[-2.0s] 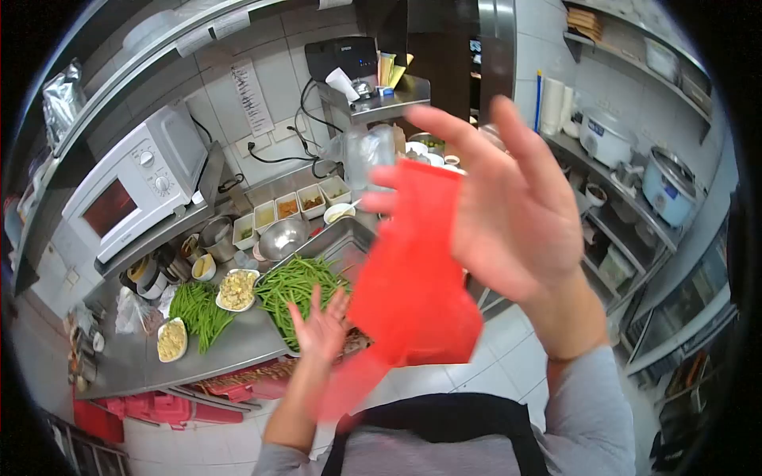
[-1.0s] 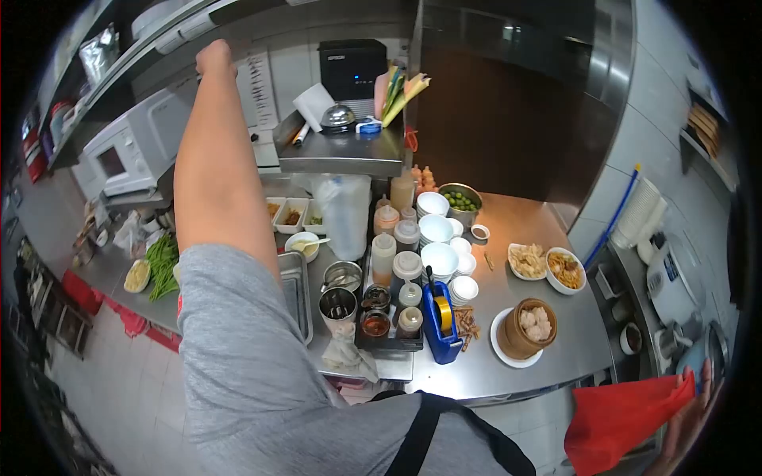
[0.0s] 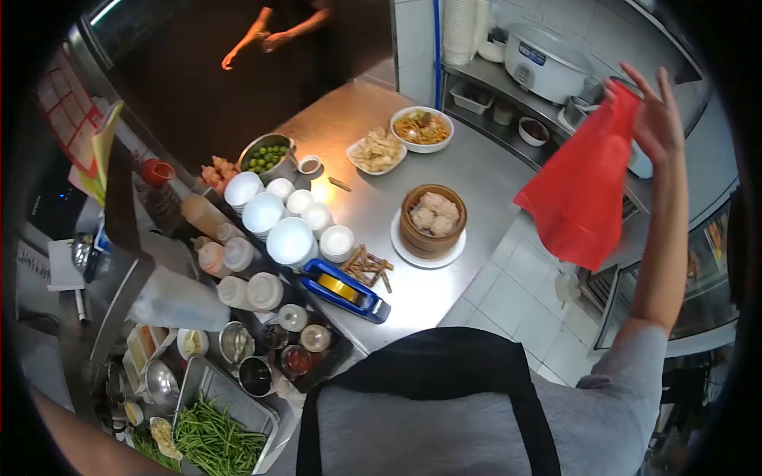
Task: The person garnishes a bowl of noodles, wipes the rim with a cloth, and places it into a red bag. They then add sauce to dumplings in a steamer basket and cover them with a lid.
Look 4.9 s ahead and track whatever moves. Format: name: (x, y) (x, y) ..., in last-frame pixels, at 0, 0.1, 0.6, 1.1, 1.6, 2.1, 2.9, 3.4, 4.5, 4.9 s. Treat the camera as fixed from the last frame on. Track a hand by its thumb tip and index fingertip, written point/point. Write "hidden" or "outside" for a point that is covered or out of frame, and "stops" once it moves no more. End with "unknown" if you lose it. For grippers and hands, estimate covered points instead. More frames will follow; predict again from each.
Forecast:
red carrier bag: (580, 190) (568, 185) (496, 160) (499, 161) (499, 161) (499, 161) (501, 143) (494, 145) (494, 164) (494, 164)
white paper order slip: hidden hidden (165, 441) (383, 380) (392, 372) (456, 316) hidden hidden hidden hidden
right hand: (657, 73)/(616, 66) (631, 65)/(592, 65) (525, 93)/(521, 95) (361, 306)/(370, 307) (384, 312)/(389, 309) (465, 287)/(457, 294) (505, 136)/(505, 125) (479, 146)/(472, 145) (558, 55)/(552, 49) (533, 63)/(533, 59)

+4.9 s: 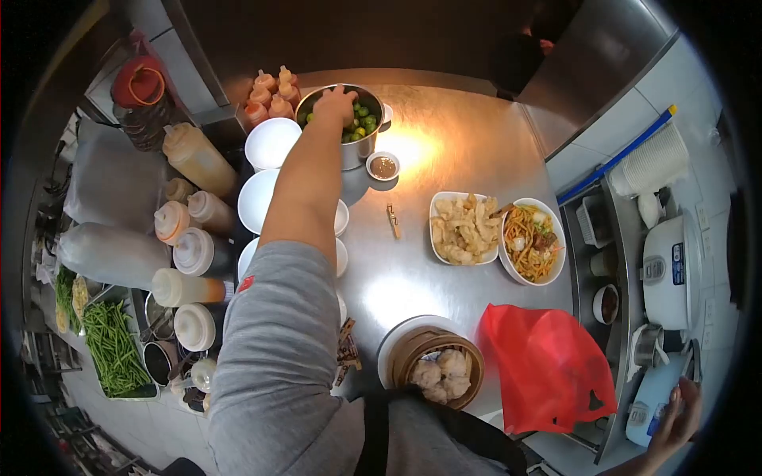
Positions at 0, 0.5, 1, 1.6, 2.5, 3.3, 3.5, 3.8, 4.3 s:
handful of small green limes: hidden hidden hidden (309, 154) (578, 406) outside outside outside (365, 449)
small clear plastic bag: hidden hidden hidden hidden hidden (139, 455) outside outside (354, 451)
left hand: (347, 125)/(354, 97) (352, 113)/(352, 115) (332, 107)/(340, 103) (269, 188)/(278, 161) (54, 210)/(56, 194) (127, 469)/(117, 452) outside/(221, 473) (290, 475)/(280, 470) (349, 445)/(342, 440)
right hand: (679, 391)/(684, 382) (654, 372)/(661, 361) (379, 124)/(374, 125) (329, 111)/(312, 113) (556, 405)/(558, 390) outside/(309, 473) outside/(277, 471) outside (350, 441)/(346, 443)

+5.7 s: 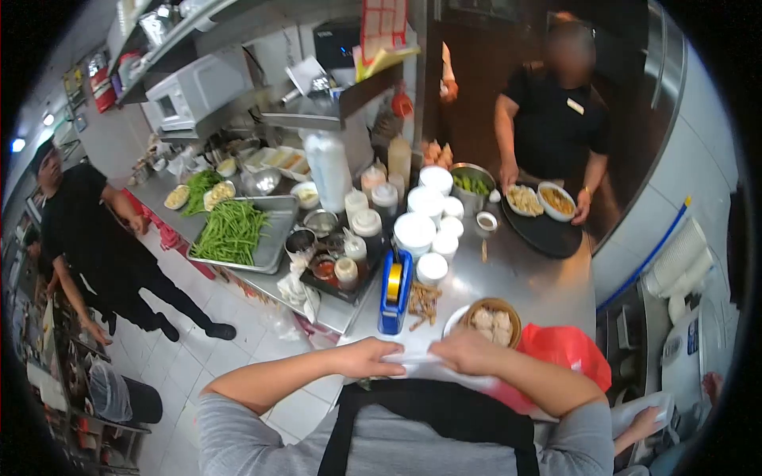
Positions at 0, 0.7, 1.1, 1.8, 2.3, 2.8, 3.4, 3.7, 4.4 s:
red carrier bag: (566, 355) (566, 355) (566, 355) (566, 355) (566, 355) (561, 342) (584, 349) (587, 313) (603, 249)
handful of small green limes: hidden (425, 326) (441, 321) (513, 367) (560, 395) (578, 351) hidden hidden hidden
small clear plastic bag: (414, 362) (426, 319) (434, 315) (464, 359) (562, 390) (580, 346) hidden hidden hidden
left hand: (403, 372)/(403, 361) (427, 316)/(427, 315) (422, 335)/(420, 318) (459, 357)/(462, 359) (560, 385)/(562, 378) (580, 315)/(583, 312) (618, 315)/(637, 295) (590, 296)/(614, 269) (487, 249)/(492, 246)
right hand: (435, 362)/(429, 354) (443, 309)/(438, 305) (425, 351)/(432, 334) (475, 359)/(477, 356) (581, 381)/(582, 382) (587, 337)/(593, 334) (611, 333)/(619, 315) (626, 255)/(625, 249) (609, 271)/(609, 252)

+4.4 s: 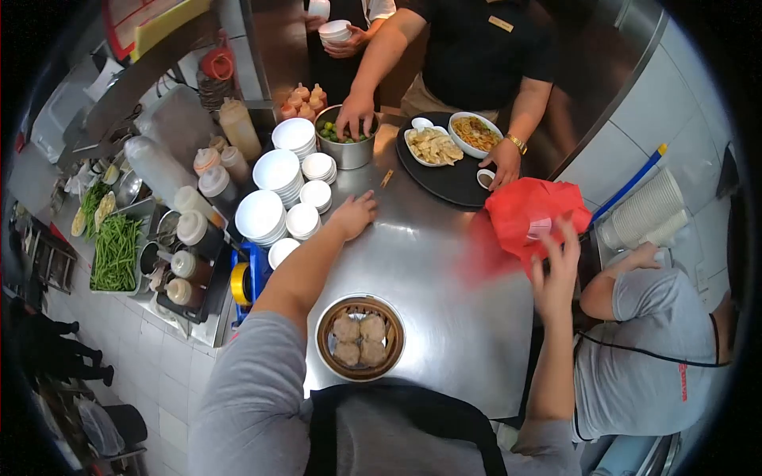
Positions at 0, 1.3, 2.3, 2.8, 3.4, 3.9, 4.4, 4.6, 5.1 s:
red carrier bag: (536, 218) (434, 216) stops
squeeze bottle of brown sauce: (187, 264) (187, 264) (151, 273) (374, 335) (396, 354) (379, 340) (436, 370) (404, 364) (372, 342)
bamboo steamer of large pale dumplings: (360, 338) (360, 338) (360, 338) (360, 338) (361, 337) (361, 338) (351, 291) (338, 272) (317, 270)
wooden clothespin: (367, 214) hidden (321, 309) stops
left hand: (367, 216)/(375, 209) (271, 358)/(268, 340) (168, 329)/(157, 312) (240, 340)/(235, 322) (327, 338)/(321, 318) (330, 339)/(324, 314) (310, 286)/(306, 257) (294, 263)/(292, 234) (273, 264)/(273, 235)
right hand: (543, 258)/(543, 232) (211, 329)/(194, 299) (138, 280)/(137, 234) (375, 364)/(363, 325) (412, 384)/(392, 347) (403, 364)/(391, 335) (427, 397)/(426, 360) (410, 389)/(408, 355) (389, 361)/(383, 333)

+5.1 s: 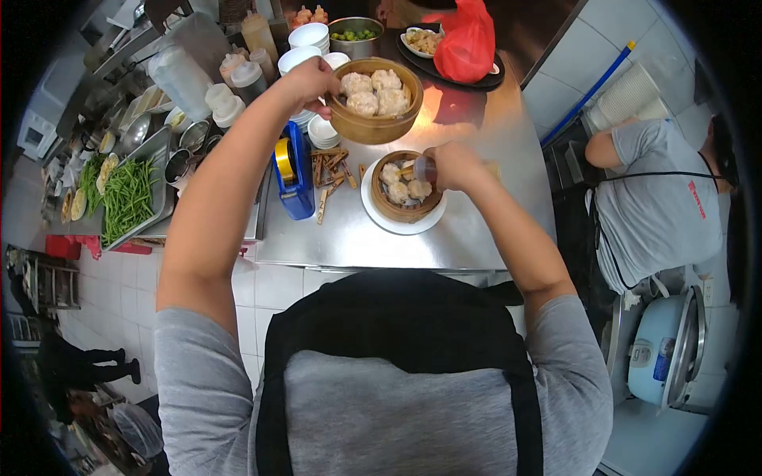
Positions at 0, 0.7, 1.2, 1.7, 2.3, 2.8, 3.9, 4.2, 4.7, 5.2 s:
squeeze bottle of brown sauce: (426, 169) (499, 183) stops
bamboo steamer of large pale dumplings: (375, 98) (392, 118) (390, 121) (389, 127) (383, 132) (403, 155) (385, 137) (380, 133) (411, 175) (485, 104)
left hand: (338, 91)/(333, 75) (362, 111)/(354, 95) (357, 115)/(350, 99) (356, 122)/(350, 105) (349, 128)/(341, 111) (369, 145)/(363, 129) (352, 131)/(344, 114) (345, 129)/(338, 113) (383, 168)/(374, 149) (363, 192)/(363, 198)
right hand: (445, 184)/(434, 161) (490, 176)/(513, 162) (426, 183)/(425, 179) (450, 164)/(451, 166) (423, 180)/(423, 179) (449, 190)/(451, 191) (431, 185)/(423, 181) (428, 182)/(429, 178) (465, 211)/(468, 217) (493, 197)/(520, 196)

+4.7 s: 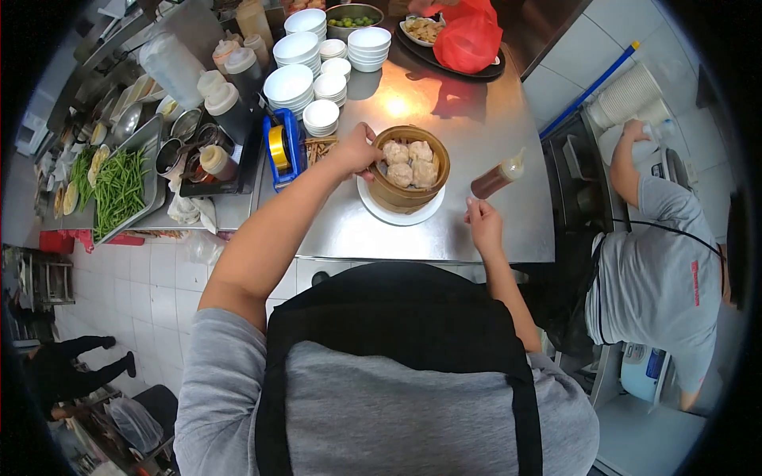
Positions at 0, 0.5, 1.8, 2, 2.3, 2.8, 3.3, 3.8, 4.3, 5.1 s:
squeeze bottle of brown sauce: (498, 176) (498, 176) (257, 81) (217, 107) (224, 127) (219, 133) (219, 133) (219, 133) (219, 133) hidden
bamboo steamer of large pale dumplings: (408, 164) (486, 95) stops
wooden clothespin: hidden hidden hidden hidden hidden (312, 186) (531, 151) hidden hidden hidden
left hand: (382, 158)/(373, 138) (361, 182)/(360, 188) (309, 235)/(310, 227) (230, 272)/(226, 265) (198, 256)/(197, 250) (230, 246)/(230, 241) (271, 246)/(272, 238) (245, 306)/(238, 300) (189, 353)/(186, 353) (60, 282)/(48, 264)
right hand: (464, 203)/(467, 209) (493, 190)/(520, 190) (244, 105)/(269, 49) (207, 129)/(213, 88) (225, 142)/(218, 115) (325, 186)/(322, 182) (537, 150)/(536, 147) (534, 107)/(542, 119) unknown

